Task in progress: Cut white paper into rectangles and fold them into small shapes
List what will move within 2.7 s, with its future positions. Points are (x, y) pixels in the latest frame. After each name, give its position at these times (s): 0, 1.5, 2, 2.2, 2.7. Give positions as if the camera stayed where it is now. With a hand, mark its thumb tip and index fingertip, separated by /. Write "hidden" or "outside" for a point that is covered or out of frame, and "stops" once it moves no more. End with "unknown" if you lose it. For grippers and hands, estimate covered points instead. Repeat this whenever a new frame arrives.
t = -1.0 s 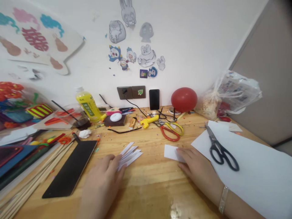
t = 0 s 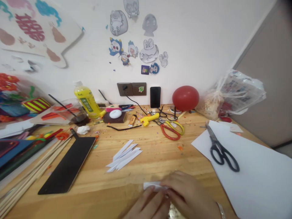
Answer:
left hand: (167, 213)/(170, 207) (165, 209)/(167, 203) (165, 210)/(167, 201) (164, 211)/(168, 202) (165, 211)/(168, 203)
right hand: (168, 189)/(160, 191) (170, 183)/(163, 183) (169, 181)/(162, 183) (169, 182)/(162, 183) (174, 183)/(167, 170)

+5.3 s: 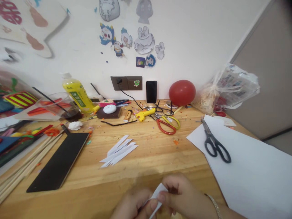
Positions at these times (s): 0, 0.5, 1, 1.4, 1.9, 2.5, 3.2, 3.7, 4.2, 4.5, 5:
white paper rectangle: (156, 198) (153, 202) (155, 187) (154, 176) (150, 185) (152, 183) (151, 182) (150, 177) (153, 186) (153, 185) (153, 183)
right hand: (154, 198)/(161, 205) (155, 200)/(172, 207) (164, 176)/(179, 184) (167, 173)/(183, 185) (152, 210)/(160, 202) (160, 202)/(162, 208) (160, 197)/(162, 205) (155, 193)/(156, 197) (161, 207)/(162, 210) (160, 211)/(157, 211) (158, 204)/(160, 199)

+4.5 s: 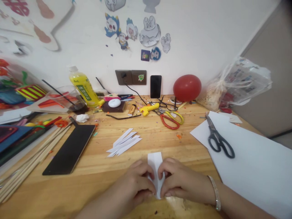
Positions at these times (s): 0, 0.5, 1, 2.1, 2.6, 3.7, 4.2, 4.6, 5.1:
white paper rectangle: (156, 174) (156, 173) (156, 172) (156, 170) (156, 170) (157, 174) (154, 167) (152, 161) (152, 164)
left hand: (155, 193)/(162, 198) (156, 184)/(159, 190) (154, 182)/(157, 187) (159, 182)/(158, 184) (157, 182)/(158, 185) (156, 181)/(150, 165) (143, 170)/(146, 167) (154, 186)/(160, 180) (152, 192)/(155, 167)
right hand: (163, 197)/(160, 197) (161, 191)/(163, 187) (162, 187)/(163, 186) (158, 193)/(161, 184) (158, 199)/(160, 184) (163, 185)/(159, 173) (168, 178)/(159, 181) (164, 177)/(158, 181) (164, 177)/(157, 183)

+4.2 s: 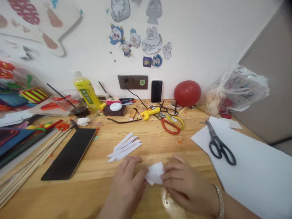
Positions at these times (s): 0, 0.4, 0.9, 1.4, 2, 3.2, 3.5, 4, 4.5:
white paper rectangle: (155, 173) (153, 167) (153, 170) (154, 172) (154, 177) (155, 174) stops
left hand: (144, 176)/(147, 173) (155, 194)/(161, 187) (152, 200)/(156, 173) (151, 200)/(156, 173) (150, 192)/(152, 190) (155, 181)/(155, 187) (153, 179)/(155, 183) (153, 179)/(154, 180) (152, 180)/(154, 181)
right hand: (169, 185)/(161, 189) (166, 184)/(159, 188) (166, 184)/(158, 190) (164, 184)/(161, 188) (161, 185)/(162, 190) (159, 185)/(160, 185) (159, 184)/(160, 184) (158, 183)/(161, 180) (158, 191)/(161, 184)

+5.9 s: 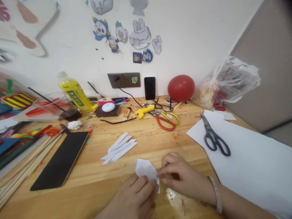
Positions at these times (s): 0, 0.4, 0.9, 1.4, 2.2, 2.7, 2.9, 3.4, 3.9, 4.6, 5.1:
white paper rectangle: (148, 173) (147, 173) (147, 177) (150, 172) (153, 171) (153, 172) (153, 170) (152, 169) (152, 168) (153, 174) (153, 174)
left hand: (156, 202)/(159, 195) (156, 204)/(161, 191) (152, 200)/(158, 196) (135, 175)/(142, 162) (140, 181)/(145, 179) (146, 179)/(146, 181) (142, 180)/(146, 177) (143, 175)/(142, 183) (143, 174)/(144, 179) (142, 184)/(144, 190) (141, 182)/(144, 188)
right hand: (162, 180)/(158, 179) (164, 184)/(159, 182) (161, 197)/(159, 184) (165, 171)/(160, 170) (164, 168)/(163, 171) (164, 173)/(165, 177) (165, 173)/(164, 177) (164, 170)/(165, 175) (164, 169)/(165, 173) (165, 180)/(166, 179) (164, 174)/(166, 177)

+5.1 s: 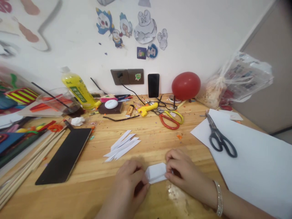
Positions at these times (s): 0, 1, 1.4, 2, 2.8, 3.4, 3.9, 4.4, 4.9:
white paper rectangle: (156, 173) (157, 173) (158, 172) (156, 174) (153, 182) (156, 186) (156, 186) (158, 178) (158, 177)
left hand: (144, 180)/(147, 187) (146, 177)/(146, 180) (156, 183)/(163, 177) (145, 208)/(160, 180) (149, 188)/(153, 165) (152, 183)/(156, 177) (152, 185)/(156, 179) (152, 183)/(154, 177) (148, 180)/(151, 181)
right hand: (168, 173)/(170, 176) (169, 172)/(168, 171) (163, 177)/(162, 172) (177, 181)/(166, 181) (163, 214)/(154, 209) (169, 183)/(165, 178) (165, 180)/(163, 182) (168, 175)/(167, 176) (169, 174)/(167, 177)

